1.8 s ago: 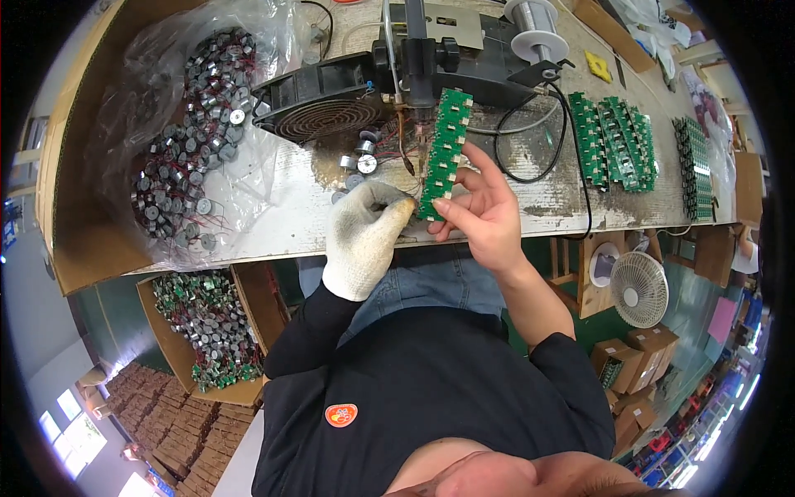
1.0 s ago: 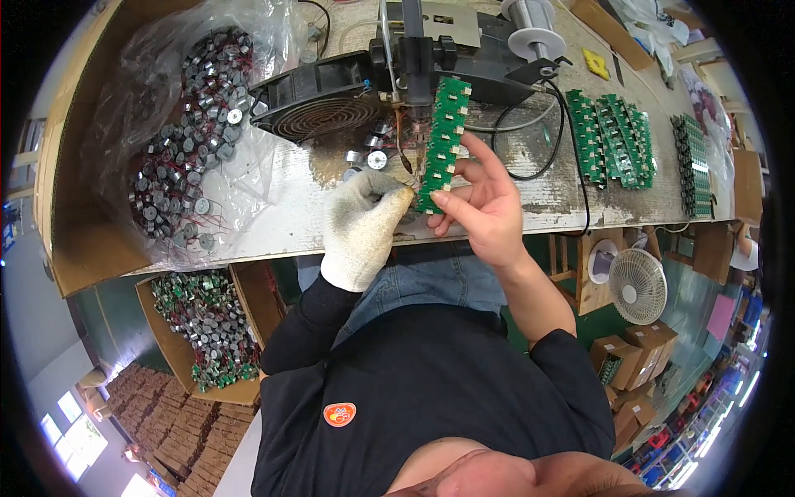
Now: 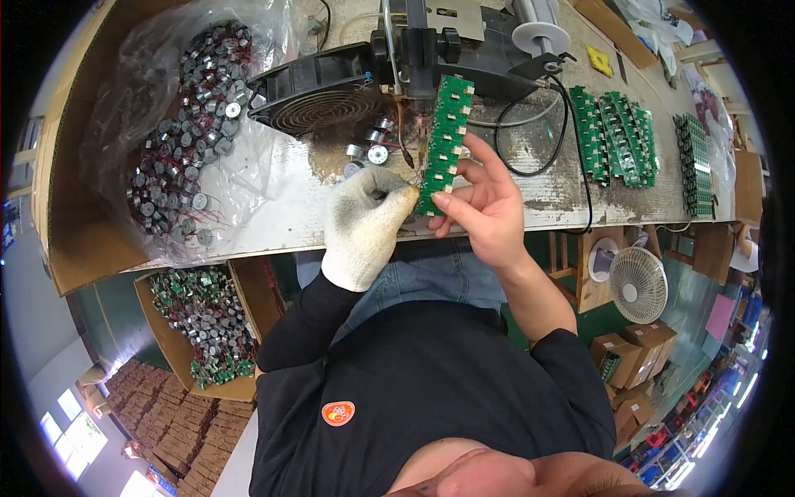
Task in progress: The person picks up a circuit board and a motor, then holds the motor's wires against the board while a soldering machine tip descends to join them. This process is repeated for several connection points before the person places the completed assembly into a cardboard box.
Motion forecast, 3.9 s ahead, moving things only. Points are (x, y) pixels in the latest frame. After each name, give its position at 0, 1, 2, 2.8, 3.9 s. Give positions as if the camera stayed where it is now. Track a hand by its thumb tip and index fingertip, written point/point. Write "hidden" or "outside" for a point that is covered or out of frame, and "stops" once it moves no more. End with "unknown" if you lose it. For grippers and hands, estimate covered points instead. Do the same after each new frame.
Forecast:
small round motor with wires: hidden hidden (266, 205) (333, 203) hidden
left hand: (407, 192)/(408, 195) (212, 239)/(201, 230) (251, 204)/(244, 207) (339, 194)/(334, 177) (409, 199)/(411, 199)
right hand: (443, 199)/(458, 135) (452, 184)/(470, 130) (450, 185)/(469, 130) (444, 190)/(462, 133) unknown

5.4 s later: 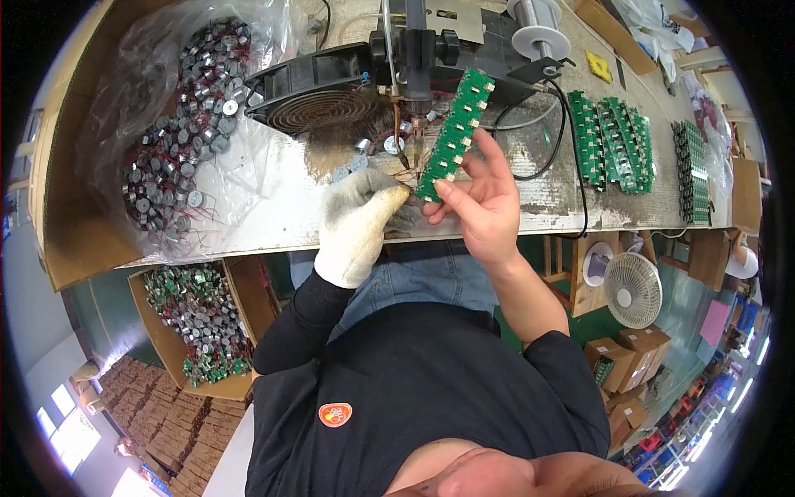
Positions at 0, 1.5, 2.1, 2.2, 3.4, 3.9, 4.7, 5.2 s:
green circuit board strip with motors attached: (453, 135) (542, 230) (538, 149) (532, 145) (522, 129) (510, 122) (544, 135) (564, 140)
left hand: (397, 191)/(404, 193) (514, 253)/(533, 209) (568, 171)/(556, 145) (560, 165)/(553, 145) (568, 145)/(563, 136) (551, 132)/(541, 121) (570, 157)/(565, 136) (574, 162)/(563, 129)
right hand: (445, 188)/(469, 127) (527, 280)/(556, 215) (589, 145)/(582, 153) (585, 142)/(578, 149) (568, 120)/(557, 123) (565, 120)/(555, 121) (575, 134)/(568, 140) (588, 138)/(574, 132)

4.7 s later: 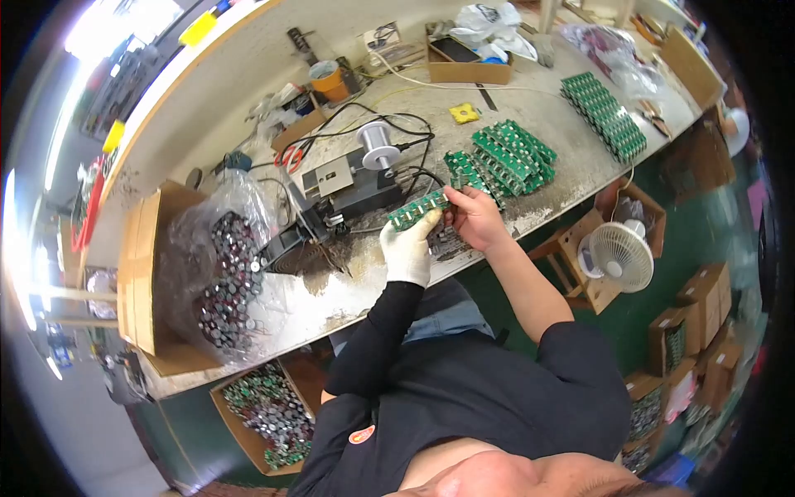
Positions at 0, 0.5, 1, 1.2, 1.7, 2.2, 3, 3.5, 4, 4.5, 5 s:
green circuit board strip with motors attached: (419, 209) (448, 197) (446, 179) (455, 184) (449, 184) (457, 193) (295, 382) hidden hidden hidden hidden
left hand: (435, 212)/(428, 201) (453, 209)/(438, 192) (453, 194)/(438, 184) (456, 200)/(446, 191) (457, 200)/(446, 190) (455, 200)/(449, 187) (302, 374)/(306, 369) (270, 430)/(274, 434) (221, 318)/(215, 316) (213, 310)/(216, 318) (203, 322)/(204, 329)
right hand: (446, 189)/(446, 196) (468, 180)/(456, 184) (475, 168)/(455, 164) (481, 170)/(463, 163) (476, 172)/(459, 166) (472, 174)/(455, 172) (441, 199)/(436, 195) (418, 225)/(417, 223) (450, 258)/(452, 258) (491, 277)/(492, 276) (476, 179)/(483, 173)

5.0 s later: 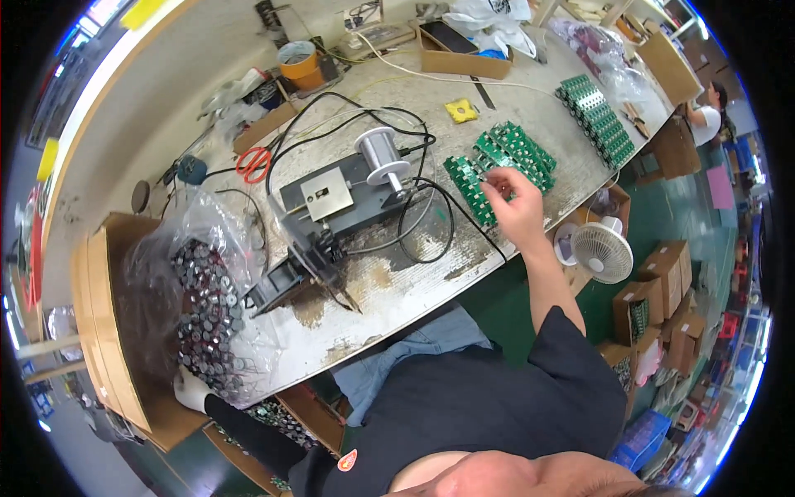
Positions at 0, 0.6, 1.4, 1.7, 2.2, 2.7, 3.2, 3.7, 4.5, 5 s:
green circuit board strip: (470, 190) (466, 169) (476, 235) (476, 237) (441, 260) (439, 264) (399, 319) (393, 327) stops
small round motor with wires: hidden hidden (281, 359) (280, 360) (281, 357) (320, 344) hidden hidden hidden (325, 334)
left hand: (179, 364)/(181, 370) (180, 380)/(182, 381) (243, 360)/(230, 362) (284, 364)/(275, 379) (262, 351)/(258, 351) (309, 340)/(312, 333) (354, 324)/(354, 320) (359, 315)/(368, 313) stops
right hand: (484, 191)/(491, 183) (467, 167)/(476, 167) (482, 231)/(485, 228) (481, 235)/(487, 231) (445, 258)/(454, 253) (435, 259)/(435, 236) (402, 312)/(396, 294) (396, 322)/(389, 304) stops

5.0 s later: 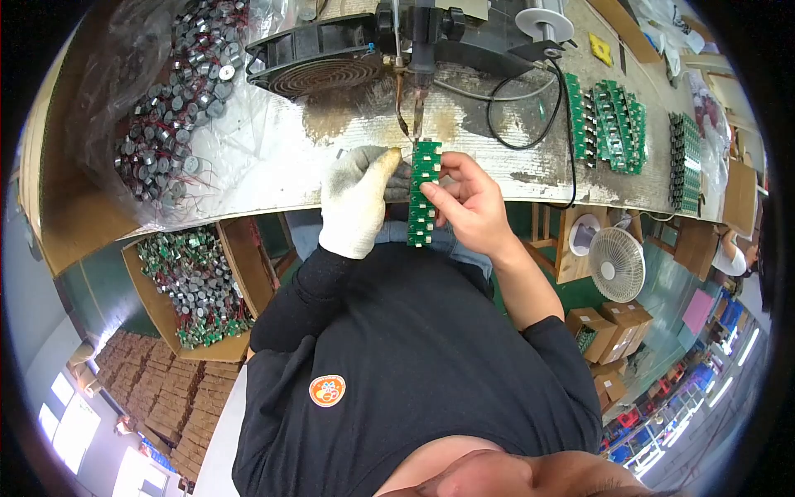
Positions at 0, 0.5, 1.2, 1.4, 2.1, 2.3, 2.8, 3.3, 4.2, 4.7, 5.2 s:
green circuit board strip: (424, 193) (426, 195) (428, 192) (446, 168) (439, 169) stops
small round motor with wires: hidden hidden hidden hidden hidden hidden hidden hidden hidden (272, 162) (323, 173)
left hand: (391, 152)/(399, 158) (396, 154)/(399, 159) (393, 168)/(381, 152) (312, 159)/(290, 141) (213, 179)/(205, 164) (214, 172)/(211, 162) (276, 171)/(271, 157) (248, 179)/(239, 159) (223, 172)/(210, 157) (261, 169)/(259, 156) (323, 159)/(320, 145)
right hand: (429, 190)/(429, 166) (430, 191)/(429, 169) (434, 183)/(437, 160) (447, 166)/(453, 139) (441, 172)/(449, 139) (440, 174)/(448, 139) stops

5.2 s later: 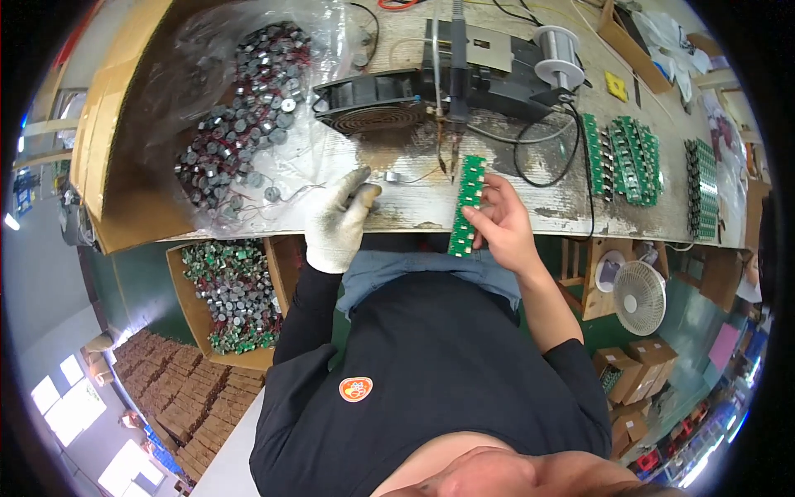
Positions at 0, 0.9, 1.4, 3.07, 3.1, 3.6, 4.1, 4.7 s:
small round motor with wires: (370, 203) hidden hidden hidden hidden (396, 190) (396, 190) hidden
left hand: (372, 189)/(370, 177) (434, 191)/(435, 194) (431, 187)/(437, 191) (434, 195)/(434, 200) (433, 195)/(434, 200) (300, 209)/(286, 192) (313, 191)/(308, 188) (427, 204)/(428, 203)
right hand: (468, 210)/(476, 178) (461, 222)/(466, 185) (459, 221)/(466, 183) (457, 227)/(464, 189) (456, 227)/(463, 190) (461, 223)/(477, 177) (462, 221)/(477, 176) (456, 224)/(470, 171)

